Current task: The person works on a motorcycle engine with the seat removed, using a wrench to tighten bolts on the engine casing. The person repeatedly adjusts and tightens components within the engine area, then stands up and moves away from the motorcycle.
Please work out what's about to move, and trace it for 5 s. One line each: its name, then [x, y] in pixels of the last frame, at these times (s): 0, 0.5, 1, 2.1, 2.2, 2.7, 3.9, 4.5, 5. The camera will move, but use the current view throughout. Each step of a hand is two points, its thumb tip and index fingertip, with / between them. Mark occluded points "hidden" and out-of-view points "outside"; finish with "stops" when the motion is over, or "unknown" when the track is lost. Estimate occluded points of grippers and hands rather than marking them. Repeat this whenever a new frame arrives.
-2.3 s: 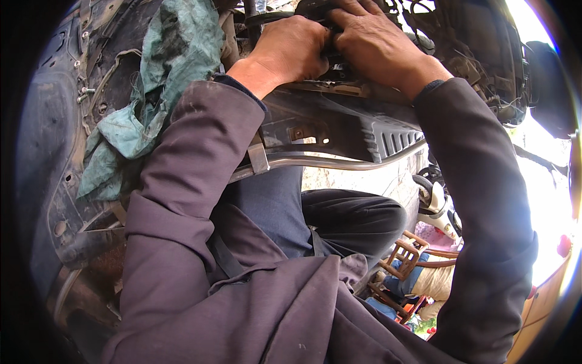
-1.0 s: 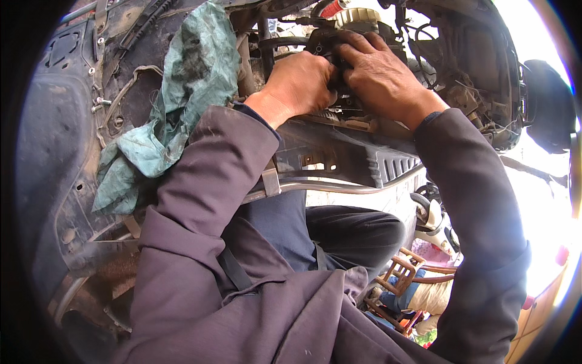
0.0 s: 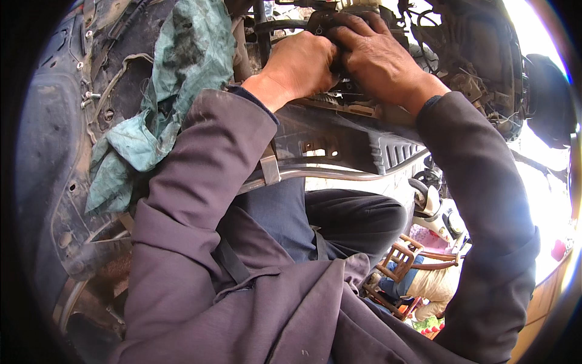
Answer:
right hand: [352, 64]/[344, 58] [349, 71]/[342, 59] [351, 71]/[344, 60] [355, 69]/[351, 58] [355, 69]/[352, 57] [356, 72]/[353, 62] [355, 71]/[350, 64] [357, 72]/[349, 62] [360, 74]/[351, 57]

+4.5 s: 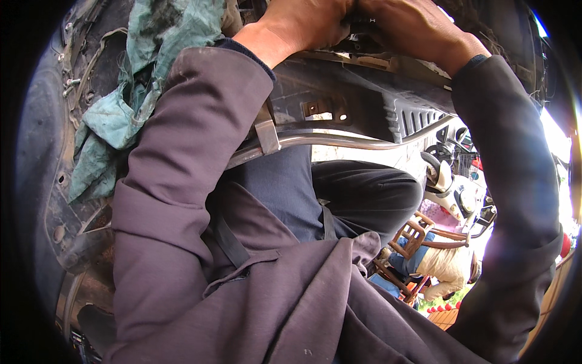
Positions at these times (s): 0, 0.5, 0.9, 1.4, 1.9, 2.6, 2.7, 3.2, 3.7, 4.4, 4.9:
right hand: [366, 26]/[356, 16] [369, 27]/[357, 9] [369, 30]/[361, 11] [367, 26]/[351, 8] [364, 25]/[351, 15] [363, 31]/[351, 19] [362, 31]/[349, 19] [361, 28]/[341, 19] [366, 24]/[351, 13] [367, 25]/[359, 16] [365, 30]/[352, 14]

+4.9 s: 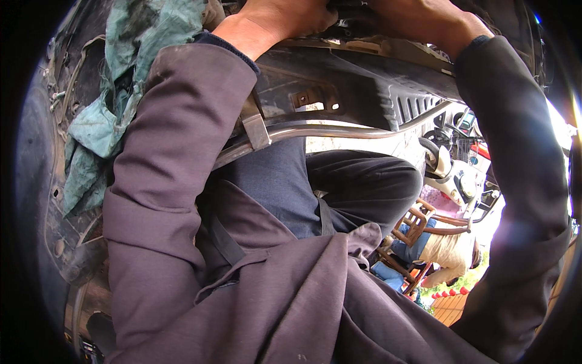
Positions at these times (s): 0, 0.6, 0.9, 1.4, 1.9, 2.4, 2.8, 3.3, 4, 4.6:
left hand: [324, 9]/[318, 2] [330, 15]/[326, 5] [326, 11]/outside [328, 8]/[327, 0] [339, 10]/[331, 2] [324, 7]/outside [321, 7]/outside [312, 11]/outside [316, 6]/outside [315, 4]/outside
right hand: [354, 14]/outside [370, 30]/[350, 8] [377, 23]/[371, 7] [374, 12]/[375, 4] [370, 16]/[364, 2] outside [451, 195]/[433, 186] [260, 137]/[259, 135] [302, 164]/[295, 150] outside

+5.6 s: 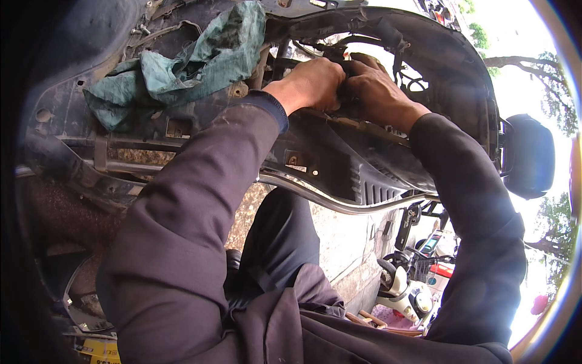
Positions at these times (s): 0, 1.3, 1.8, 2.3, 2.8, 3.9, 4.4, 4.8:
left hand: [335, 101]/[332, 91] [322, 103]/[327, 93] [323, 103]/[326, 95] [326, 102]/[330, 93] stops

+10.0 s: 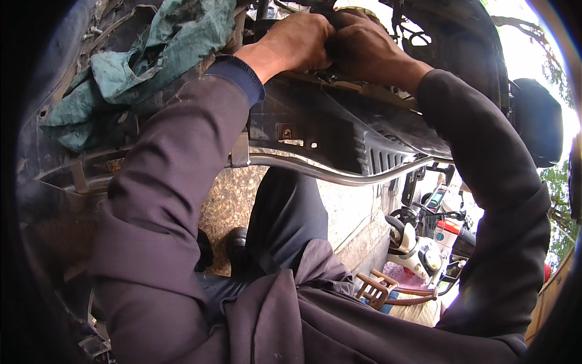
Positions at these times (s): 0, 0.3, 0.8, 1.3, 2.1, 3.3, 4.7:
right hand: [335, 56]/[326, 48] [333, 61]/[335, 53] [340, 63]/[332, 53] [345, 63]/[335, 55] [344, 68]/[333, 56] [230, 147]/[227, 146] outside

